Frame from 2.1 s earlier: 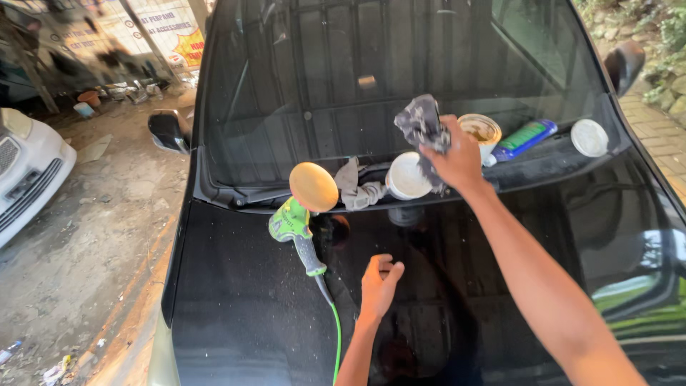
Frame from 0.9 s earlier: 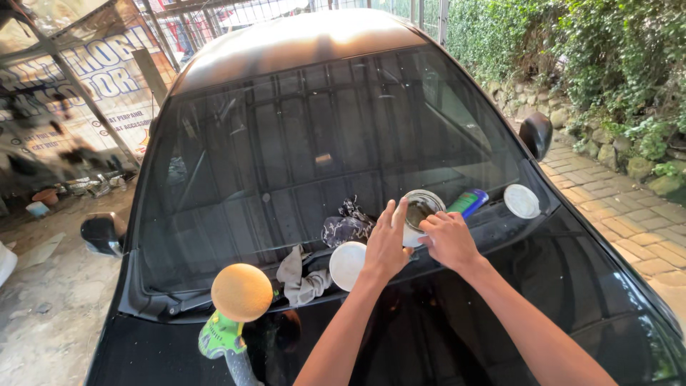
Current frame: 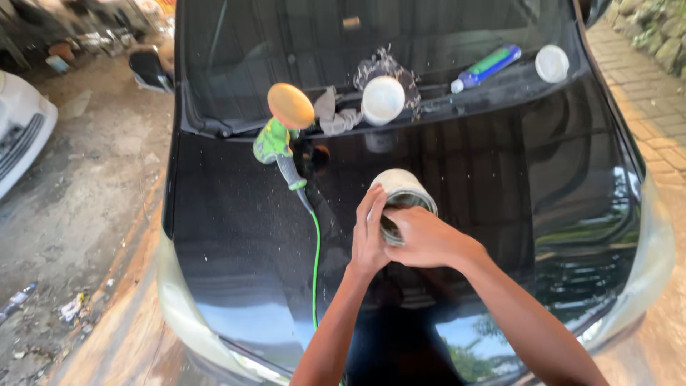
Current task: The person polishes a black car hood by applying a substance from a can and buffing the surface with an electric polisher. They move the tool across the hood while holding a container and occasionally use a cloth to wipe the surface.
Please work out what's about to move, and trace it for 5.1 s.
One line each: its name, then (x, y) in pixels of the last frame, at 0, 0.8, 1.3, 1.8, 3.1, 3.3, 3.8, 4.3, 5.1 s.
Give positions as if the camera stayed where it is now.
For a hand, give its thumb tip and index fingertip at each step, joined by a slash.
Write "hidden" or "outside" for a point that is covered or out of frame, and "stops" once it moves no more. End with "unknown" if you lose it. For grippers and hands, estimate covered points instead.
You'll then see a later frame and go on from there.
white metal can of polish: (403, 202) (398, 234) (385, 229) (369, 244) (402, 260) (410, 262) (399, 270) (349, 277) (223, 290)
left hand: (401, 220)/(384, 191) (398, 246)/(390, 209) (390, 244)/(381, 217) (380, 257)/(378, 230) (394, 278)/(396, 246) (400, 284)/(404, 250) (398, 296)/(386, 254) (358, 293)/(333, 254) (274, 301)/(227, 273)
right hand: (392, 248)/(386, 224) (416, 262)/(407, 256) (378, 247)/(363, 232) (384, 271)/(370, 263) (417, 289)/(387, 281) (419, 304)/(407, 294) (406, 303)/(389, 286) (370, 308)/(364, 295) (305, 276)/(324, 239)

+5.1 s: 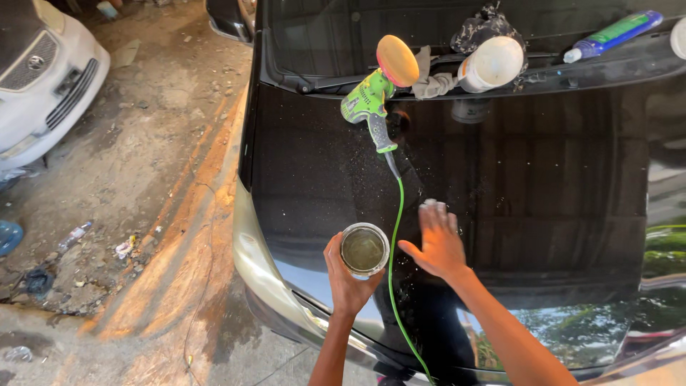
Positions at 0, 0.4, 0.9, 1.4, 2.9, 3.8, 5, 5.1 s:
white metal can of polish: (364, 251) (369, 244) (391, 241) (419, 247) (621, 257) (570, 299) hidden hidden
left hand: (382, 266)/(339, 233) (388, 261)/(344, 229) (415, 257)/(364, 227) (441, 262)/(394, 228) (646, 290)/(615, 230) (600, 311)/(562, 279) (465, 246)/(450, 214) (466, 245)/(446, 212)
right hand: (402, 244)/(424, 208) (435, 238)/(434, 235) (423, 232)/(430, 206) (430, 264)/(451, 224) (591, 285)/(624, 262) (580, 317)/(591, 268) (470, 238)/(486, 202) (462, 227)/(487, 189)

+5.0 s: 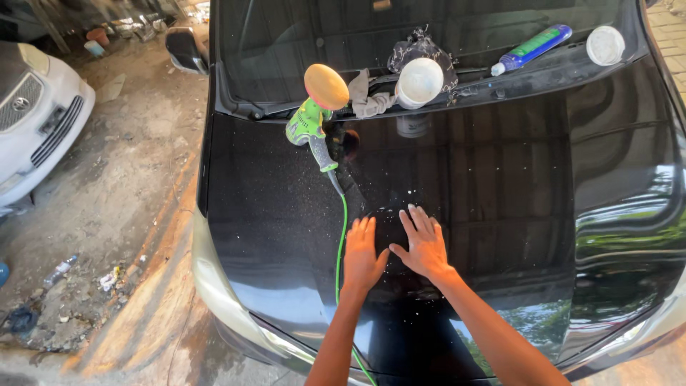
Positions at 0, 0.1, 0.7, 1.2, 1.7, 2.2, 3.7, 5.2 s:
green electric polisher with orange pad: (312, 118) (312, 118) (318, 121) (305, 151) (333, 230) (351, 266) (412, 281) (383, 199)
left hand: (385, 254)/(369, 224) (390, 252)/(370, 223) (352, 165)/(315, 150) (341, 180)/(334, 178) (363, 274)/(355, 266) (381, 315)/(372, 307) (357, 310)/(348, 309) (333, 214)/(324, 211)
right hand: (393, 246)/(405, 211) (386, 235)/(407, 199) (414, 224)/(407, 208) (415, 189)/(423, 147) (353, 230)/(354, 204) (345, 312)/(359, 255) (398, 320)/(420, 311) (367, 225)/(388, 211)

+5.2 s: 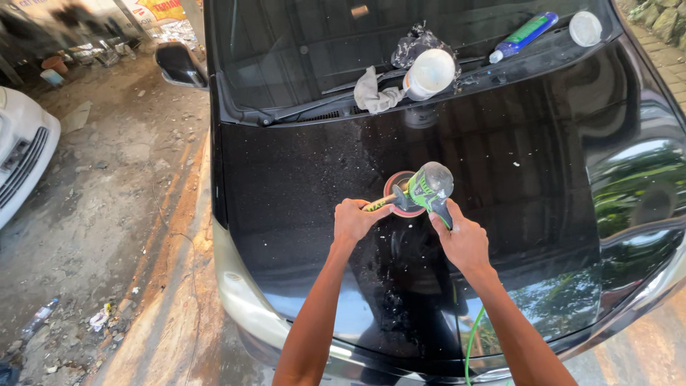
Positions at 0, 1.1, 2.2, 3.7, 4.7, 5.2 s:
green electric polisher with orange pad: (423, 191) (335, 201) (375, 196) (414, 202) (332, 216) (333, 229)
left hand: (391, 208)/(375, 209) (308, 222)/(296, 229) (346, 216)/(335, 223) (381, 220)/(367, 227) (307, 239)/(296, 250) (308, 252)/(294, 269)
right hand: (431, 214)/(446, 198) (340, 225)/(355, 208) (397, 236)/(401, 209) (432, 244)/(441, 220) (350, 254)/(354, 227) (356, 270)/(360, 240)

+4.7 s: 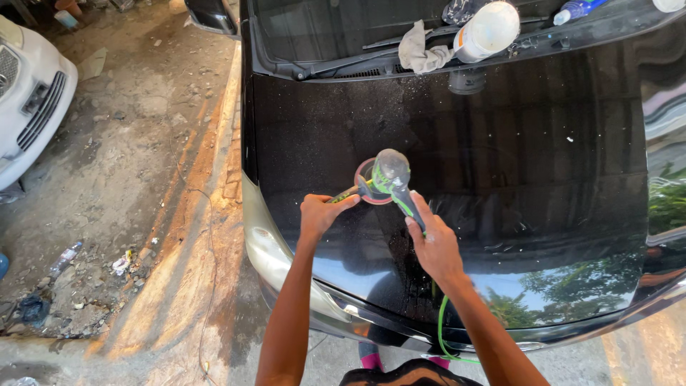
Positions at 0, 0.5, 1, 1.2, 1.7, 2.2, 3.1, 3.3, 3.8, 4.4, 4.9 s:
green electric polisher with orange pad: (387, 178) (388, 192) (464, 194) (490, 196) (497, 207) (441, 205) (375, 224) (387, 231) (457, 237) (498, 254) (424, 257)
left hand: (356, 201)/(340, 212) (357, 214)/(339, 231) (424, 215)/(404, 225) (451, 214)/(429, 217) (454, 222)/(431, 226) (404, 225)/(385, 236) (347, 250)/(332, 267) (359, 258)/(343, 274) (419, 257)/(397, 272) (457, 268)/(435, 268) (390, 277)/(369, 293)
right hand: (408, 219)/(415, 190) (415, 235)/(421, 205) (486, 244)/(497, 216) (513, 249)/(525, 222) (514, 260)/(527, 234) (460, 255)/(472, 226) (401, 271)/(408, 241) (416, 279)/(423, 247) (482, 289)/(491, 259) (516, 309)/(532, 282) (446, 310)/(456, 281)

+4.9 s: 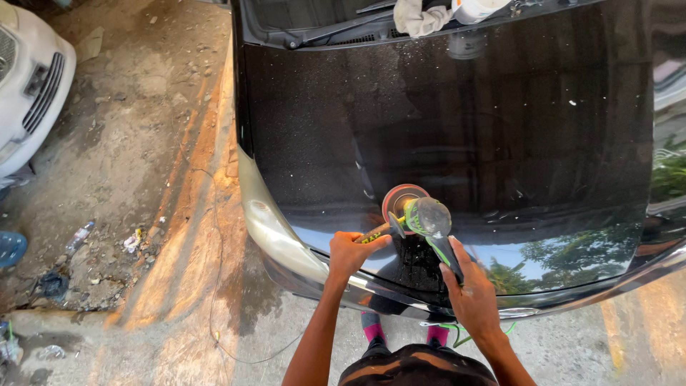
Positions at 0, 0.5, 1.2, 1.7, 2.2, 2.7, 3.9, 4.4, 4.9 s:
green electric polisher with orange pad: (421, 218) (390, 226) (466, 236) (424, 237) (433, 244) (432, 257) (408, 236) (400, 177) (421, 251)
left hand: (387, 240)/(367, 256) (358, 253)/(348, 263) (429, 257)/(412, 265) (391, 262)/(378, 275) (400, 270)/(387, 281) (402, 286)/(391, 294) (389, 273)/(379, 298) (380, 212)/(368, 238) (403, 282)/(393, 301)
right hand: (442, 268)/(453, 239) (414, 274)/(423, 242) (485, 290)/(501, 264) (448, 286)/(459, 257) (457, 294)/(469, 265) (460, 307)/(468, 278) (447, 268)/(448, 238) (434, 205)/(437, 180) (435, 284)/(432, 258)

